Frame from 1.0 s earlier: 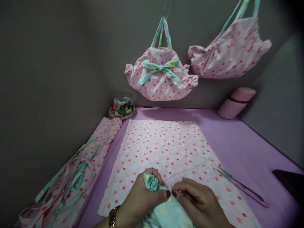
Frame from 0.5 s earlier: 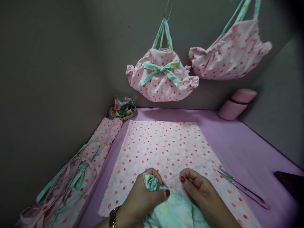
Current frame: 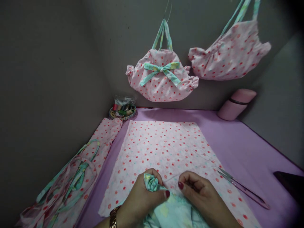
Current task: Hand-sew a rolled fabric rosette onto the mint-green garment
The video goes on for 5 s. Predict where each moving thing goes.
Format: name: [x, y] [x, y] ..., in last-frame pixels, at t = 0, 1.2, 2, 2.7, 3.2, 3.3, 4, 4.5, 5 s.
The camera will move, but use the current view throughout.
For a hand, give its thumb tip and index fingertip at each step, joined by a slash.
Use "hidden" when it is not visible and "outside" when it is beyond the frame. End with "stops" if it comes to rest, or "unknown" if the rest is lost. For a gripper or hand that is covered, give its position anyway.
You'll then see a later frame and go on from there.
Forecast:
mint-green garment with rolled rosette: [170, 210] [169, 215] [169, 218] [174, 212] [175, 214] [175, 213] [172, 207] [166, 207] [165, 207]
sewing needle with pink thread: [179, 181] [171, 191] [174, 194] [177, 189] [191, 167] [188, 166] [185, 171] [170, 186] [170, 188]
left hand: [172, 194]/[160, 186] [168, 193]/[170, 195] [178, 202]/[175, 205] [173, 192]/[168, 183] [176, 198]/[170, 190] [175, 196]/[168, 189] [167, 182]/[161, 179] stops
right hand: [177, 184]/[180, 191] [174, 194]/[167, 196] [178, 200]/[175, 206] [176, 189]/[180, 199] [188, 166]/[196, 179] [187, 166]/[191, 175] [185, 178]/[180, 173] [175, 191]/[171, 201] [177, 194]/[164, 198]

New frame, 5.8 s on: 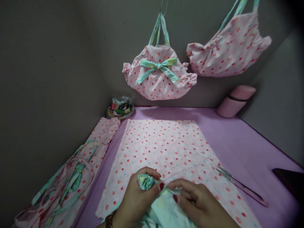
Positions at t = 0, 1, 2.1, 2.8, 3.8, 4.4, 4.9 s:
mint-green garment with rolled rosette: [164, 209] [165, 210] [166, 213] [166, 216] [165, 209] stops
left hand: [165, 183]/[158, 179] [163, 185]/[161, 180] [159, 193]/[165, 198] [160, 192]/[164, 196] [165, 184]/[158, 185] [168, 187]/[158, 186] [165, 187]/[153, 183]
right hand: [174, 196]/[163, 186] [173, 199]/[159, 196] [168, 197]/[158, 197] [166, 192]/[159, 197] [172, 196]/[165, 208] [172, 197]/[168, 211] [171, 197]/[168, 210]

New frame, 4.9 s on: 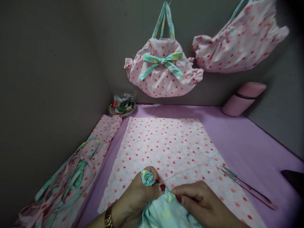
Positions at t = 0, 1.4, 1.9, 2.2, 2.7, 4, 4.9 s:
mint-green garment with rolled rosette: [166, 210] [167, 211] [170, 211] [173, 214] [170, 212] [166, 209] [167, 215]
left hand: [168, 187]/[155, 183] [171, 187]/[159, 183] [163, 193]/[164, 194] [167, 205]/[174, 207] [163, 197]/[172, 200] [168, 190]/[158, 183] [173, 190]/[160, 183]
right hand: [174, 197]/[170, 210] [177, 200]/[166, 205] [177, 200]/[171, 212] [175, 200]/[163, 203] [173, 194]/[165, 201] [176, 201]/[175, 215] [171, 190]/[173, 196]

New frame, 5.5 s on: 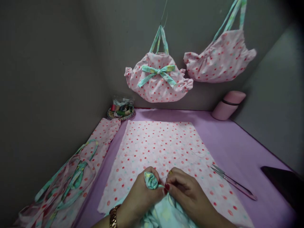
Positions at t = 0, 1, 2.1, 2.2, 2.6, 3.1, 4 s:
mint-green garment with rolled rosette: [164, 212] [176, 211] [176, 209] [176, 209] [175, 207] [175, 209] [170, 201]
sewing needle with pink thread: [166, 183] [275, 146] [199, 153] [184, 175] [185, 175] [231, 145] [177, 184]
left hand: [170, 188]/[158, 182] [171, 195]/[160, 188] [171, 195]/[160, 188] [171, 196]/[160, 187] [169, 194]/[158, 186] [170, 196]/[159, 188] [165, 180]/[154, 183]
right hand: [167, 182]/[170, 191] [262, 137]/[251, 141] [202, 154]/[201, 148] [185, 182]/[178, 169] [187, 177]/[189, 181] [227, 144]/[234, 150] [181, 184]/[184, 192]

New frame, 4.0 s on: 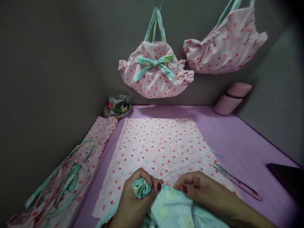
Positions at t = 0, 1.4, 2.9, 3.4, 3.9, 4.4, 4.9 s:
mint-green garment with rolled rosette: [169, 207] [169, 211] [169, 210] [170, 208] [163, 206] stops
sewing needle with pink thread: [176, 187] [171, 189] [170, 188] [180, 176] [169, 185] [169, 184] [166, 185]
left hand: [163, 184]/[151, 187] [162, 193]/[158, 202] [162, 188]/[150, 192] [161, 188]/[150, 191] [159, 184]/[148, 184] [157, 184]/[148, 182] [157, 182]/[147, 181]
right hand: [181, 188]/[183, 196] [176, 189]/[172, 195] [177, 188]/[171, 194] [182, 181]/[176, 176] [171, 187]/[173, 197] [172, 185]/[173, 198] [170, 187]/[168, 198]

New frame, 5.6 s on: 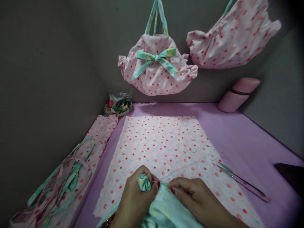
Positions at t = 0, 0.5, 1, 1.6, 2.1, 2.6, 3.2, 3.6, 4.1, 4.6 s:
mint-green garment with rolled rosette: [163, 206] [166, 210] [169, 212] [166, 210] [165, 208] [164, 208] [166, 213] [168, 214] [165, 212] [165, 213]
sewing needle with pink thread: [168, 186] [166, 185] [165, 186] [165, 183] [166, 183] [166, 185] [169, 192] [171, 196] [169, 192] [169, 192]
left hand: [158, 183]/[150, 184] [154, 193]/[160, 201] [161, 201]/[164, 207] [156, 187]/[157, 196] [160, 182]/[151, 184] [161, 184]/[151, 185] [168, 189]/[152, 186] [172, 199]/[155, 189] [170, 191]/[153, 186] [168, 189]/[151, 185]
right hand: [173, 188]/[168, 195] [173, 191]/[162, 195] [170, 192]/[165, 203] [171, 188]/[162, 192] [173, 188]/[163, 192] [172, 189]/[167, 201] [174, 197]/[175, 216] [174, 199]/[176, 217] [172, 195]/[173, 209] [171, 195]/[175, 212]

